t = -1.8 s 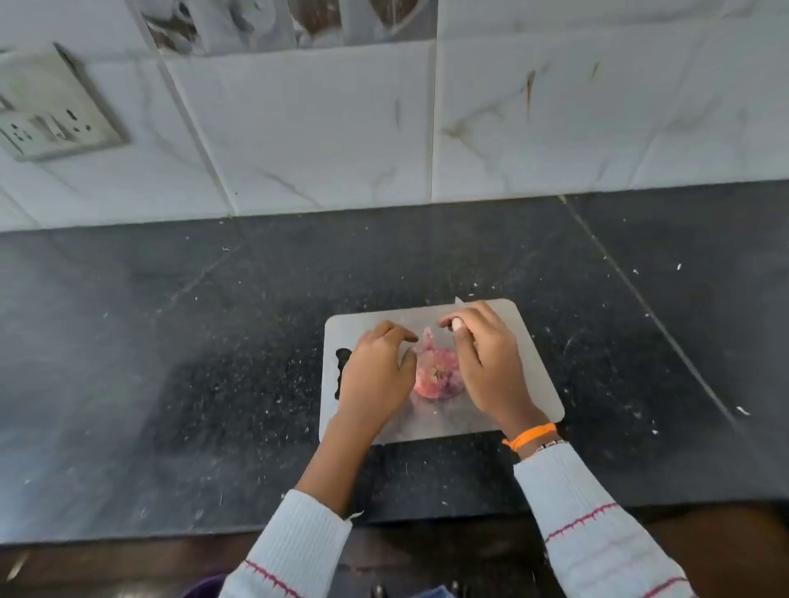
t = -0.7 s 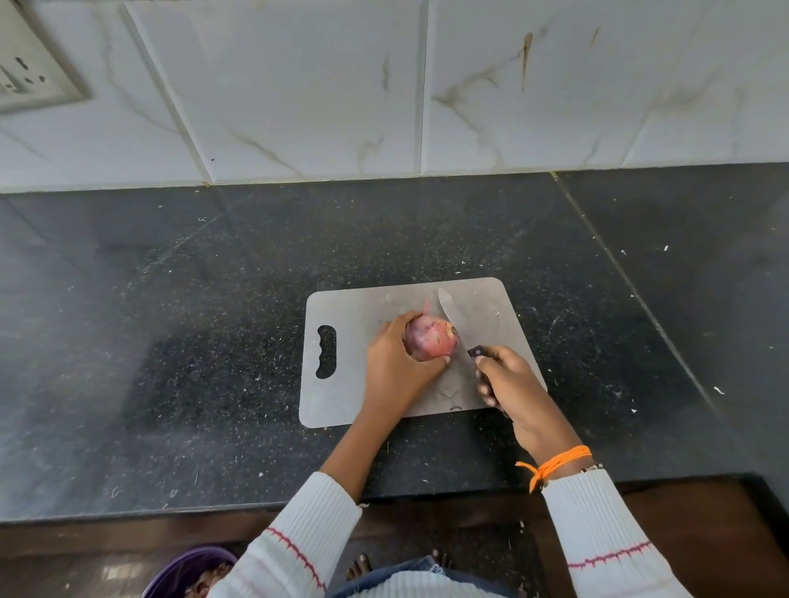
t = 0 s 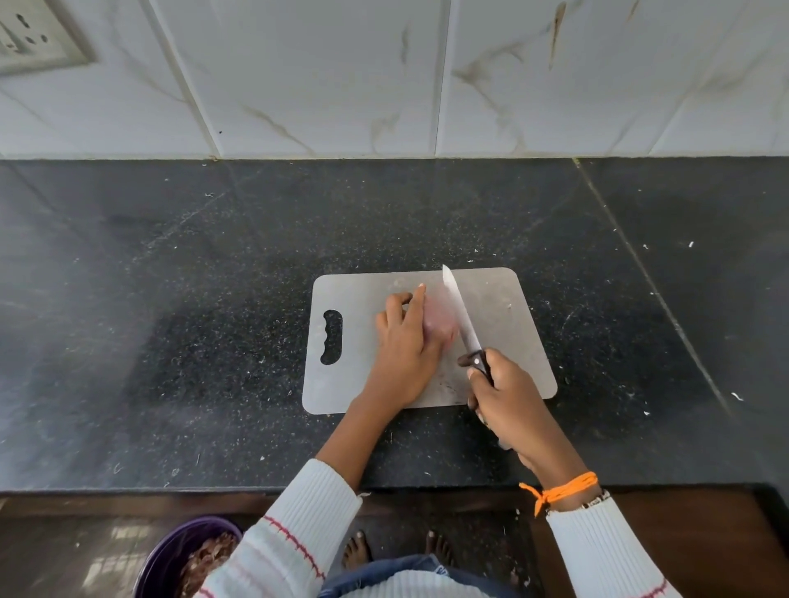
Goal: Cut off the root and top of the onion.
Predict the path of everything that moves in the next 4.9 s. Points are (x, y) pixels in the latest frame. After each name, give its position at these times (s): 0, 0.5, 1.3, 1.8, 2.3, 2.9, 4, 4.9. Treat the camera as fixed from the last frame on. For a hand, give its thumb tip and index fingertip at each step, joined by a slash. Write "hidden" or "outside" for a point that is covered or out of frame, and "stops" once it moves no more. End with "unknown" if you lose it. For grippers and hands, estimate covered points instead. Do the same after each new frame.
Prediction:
red onion: (435, 319) (435, 305) (435, 295) (433, 302) (418, 323) (429, 320) (435, 315) (437, 310)
black-handled kitchen knife: (472, 343) (477, 325) (463, 330) (455, 322) (460, 322) (471, 316) (481, 338) (462, 333)
left hand: (448, 324)/(425, 284) (446, 295)/(435, 294) (443, 288)/(433, 289) (436, 291)/(429, 292) (406, 311)/(404, 305) (435, 316)/(420, 294) (438, 312)/(429, 300) (451, 302)/(437, 296)
right hand: (468, 362)/(457, 359) (474, 350)/(472, 354) (468, 351)/(465, 344) (469, 336)/(462, 337) (459, 342)/(461, 346) (462, 335)/(459, 343) (484, 359)/(484, 357) (470, 347)/(459, 347)

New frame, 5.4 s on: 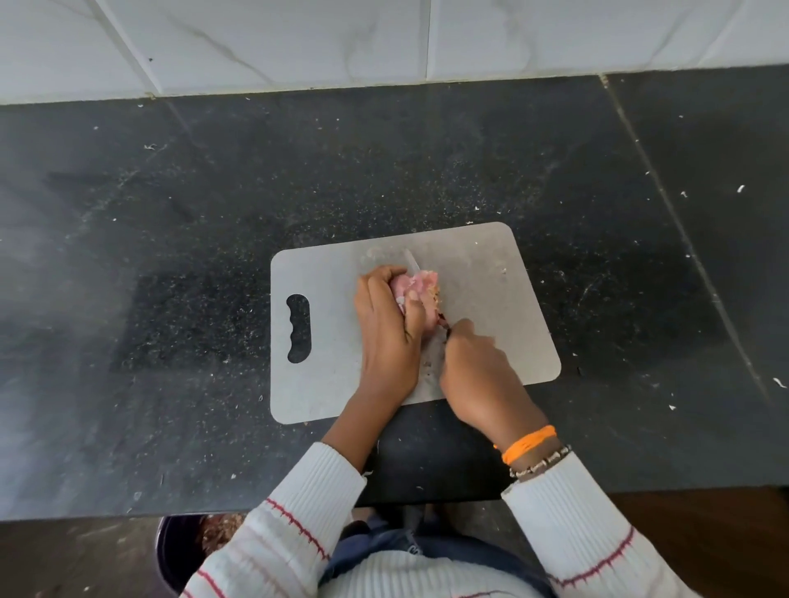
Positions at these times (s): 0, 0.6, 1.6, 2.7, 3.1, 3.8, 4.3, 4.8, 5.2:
red onion: (414, 297) (409, 306) (404, 302) (402, 306) (401, 321) (400, 315) (410, 314) (398, 315) (397, 314)
black-handled kitchen knife: (441, 319) (462, 323) (430, 319) (452, 315) (462, 280) (500, 265) (465, 260) (453, 317) (438, 348)
left hand: (411, 291)/(403, 272) (429, 321)/(402, 268) (414, 296)/(397, 276) (409, 301)/(388, 278) (422, 332)/(398, 295) (424, 323)/(388, 285) (405, 321)/(408, 275) (400, 303)/(393, 273) (402, 298)/(389, 283)
right hand: (450, 348)/(450, 338) (457, 345)/(462, 355) (440, 342)/(432, 342) (466, 339)/(464, 329) (446, 307)/(448, 313) (467, 284)/(462, 293) (453, 294)/(439, 282) (439, 331)/(431, 348) (432, 368)/(441, 406)

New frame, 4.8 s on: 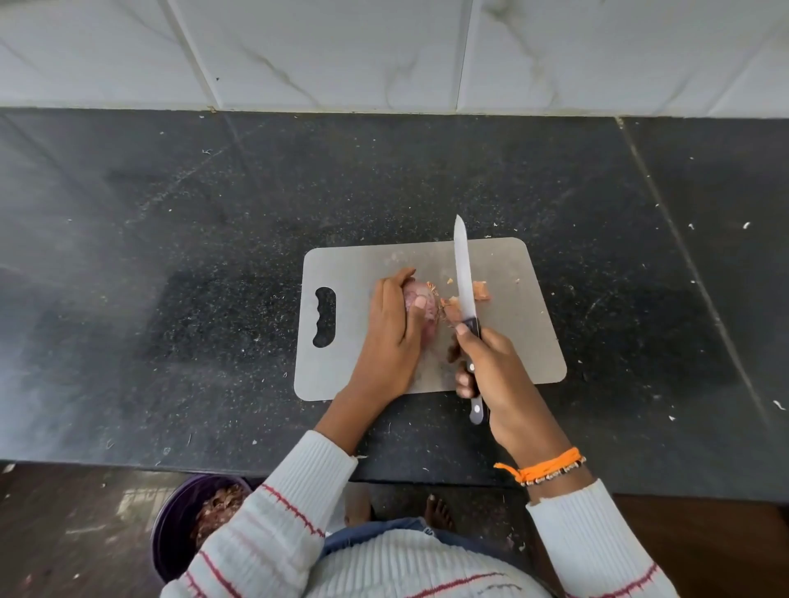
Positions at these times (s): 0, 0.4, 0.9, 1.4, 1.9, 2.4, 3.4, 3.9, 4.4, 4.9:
black-handled kitchen knife: (469, 312) (453, 337) (447, 340) (444, 331) (444, 361) (447, 344) (452, 329) (448, 334) (450, 339) (449, 341)
left hand: (422, 295)/(416, 271) (423, 291)/(412, 281) (425, 296)/(410, 289) (423, 294)/(409, 290) (421, 290)/(408, 291) (423, 316)/(408, 273) (424, 313)/(413, 288) (424, 297)/(414, 292) (420, 301)/(412, 291) (420, 302)/(412, 293)
right hand: (455, 325)/(446, 338) (446, 356)/(452, 389) (435, 363)/(450, 390) (430, 350)/(439, 363) (429, 384)/(439, 394) (445, 365)/(447, 377) (443, 348)/(438, 358) (441, 354)/(448, 374) (444, 358)/(456, 389) (440, 367)/(451, 390)

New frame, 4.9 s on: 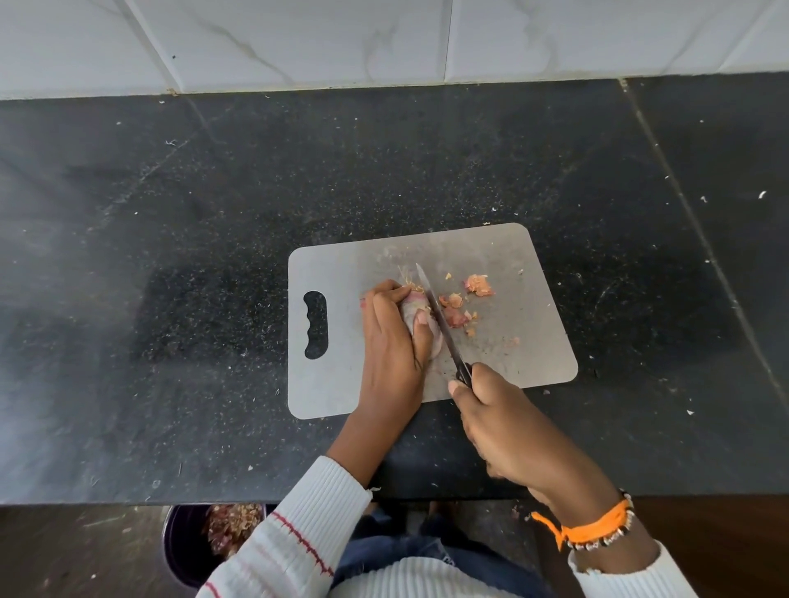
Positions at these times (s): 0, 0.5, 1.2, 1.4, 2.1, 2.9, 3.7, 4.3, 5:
red onion: (418, 321) (414, 318) (413, 326) (399, 332) (394, 339) (425, 317) (401, 302) (388, 308) (396, 310)
black-handled kitchen knife: (452, 350) (437, 325) (440, 338) (458, 323) (460, 327) (473, 320) (447, 329) (439, 352) (438, 342)
left hand: (418, 308)/(409, 296) (415, 313)/(405, 299) (409, 313)/(396, 297) (399, 323)/(384, 303) (401, 344)/(380, 291) (442, 347)/(421, 286) (377, 282)/(415, 281) (377, 284)/(392, 289) (388, 283)/(406, 290)
right hand: (445, 379)/(457, 405) (435, 348)/(438, 356) (439, 361)/(445, 359) (461, 342)/(468, 341) (467, 331)/(477, 321) (458, 320)/(451, 335) (452, 345)/(443, 337) (449, 351)/(440, 335) (442, 340)/(433, 342)

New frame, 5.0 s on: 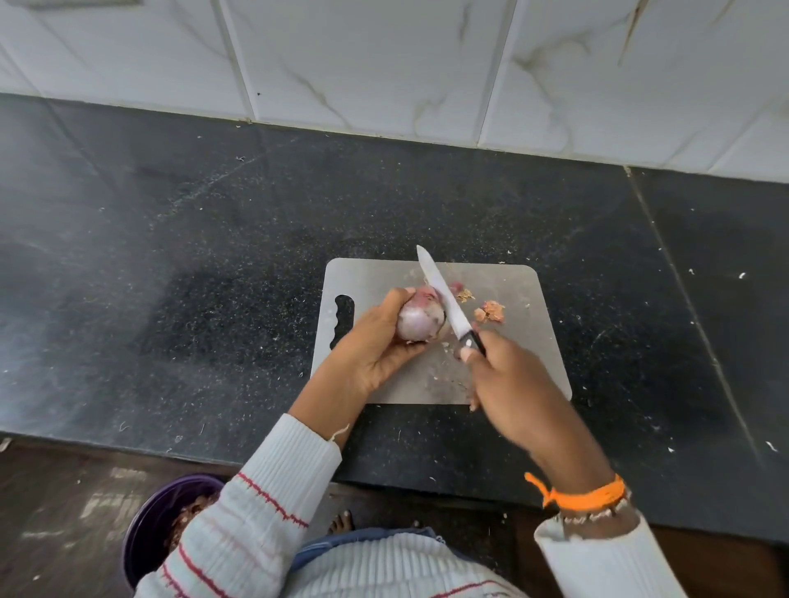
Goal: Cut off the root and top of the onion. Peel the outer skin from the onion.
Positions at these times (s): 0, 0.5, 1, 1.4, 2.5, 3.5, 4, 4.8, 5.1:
red onion: (419, 316) (428, 316) (448, 324) (462, 328) (455, 336) (457, 338) (449, 331) (440, 328) (436, 322)
black-handled kitchen knife: (462, 328) (476, 323) (472, 300) stops
left hand: (416, 291)/(430, 299) (413, 284)/(445, 306) (420, 284)/(460, 307) (453, 302)/(469, 301) (429, 298)/(436, 307) (465, 342)/(471, 301) (463, 344)/(460, 294) (451, 332)/(453, 289) (428, 315)/(434, 287)
right hand: (460, 338)/(450, 342) (476, 329)/(487, 312) (451, 332)/(458, 298) (454, 352)/(466, 298) (449, 362)/(456, 315) (471, 330)/(478, 314) (487, 331)/(476, 307) (481, 331)/(475, 331) (490, 337)/(483, 335)

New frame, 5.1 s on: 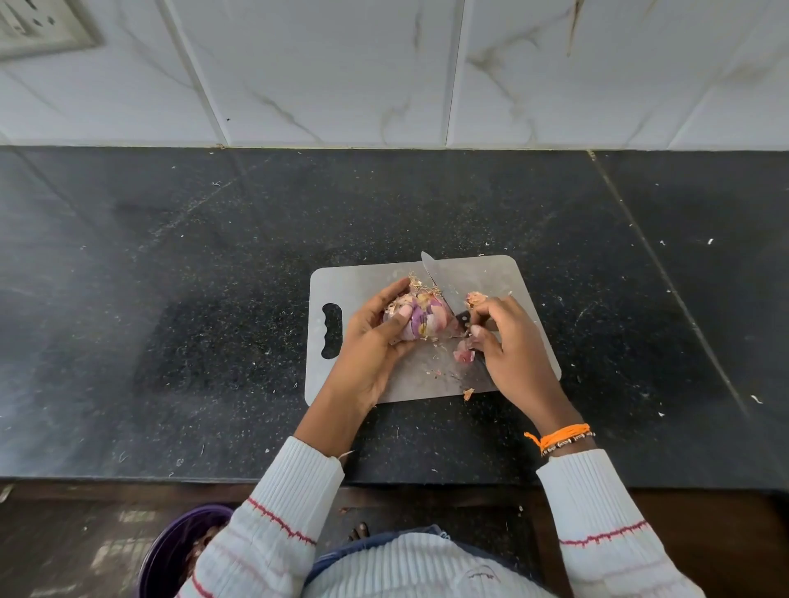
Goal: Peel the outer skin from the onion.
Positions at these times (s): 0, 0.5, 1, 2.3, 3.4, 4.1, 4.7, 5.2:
left hand: (412, 311)/(415, 283) (424, 300)/(441, 305) (426, 304)/(437, 302) (444, 324)/(425, 298) (436, 312)/(418, 293) (425, 311)/(418, 291) (429, 329)/(424, 310) (421, 327)/(412, 307)
right hand: (475, 326)/(468, 324) (437, 312)/(438, 289) (471, 303)/(465, 299) (467, 307)/(467, 313) (469, 298)/(461, 311) (469, 299)/(459, 296) (461, 308)/(457, 307) (470, 319)/(470, 323)

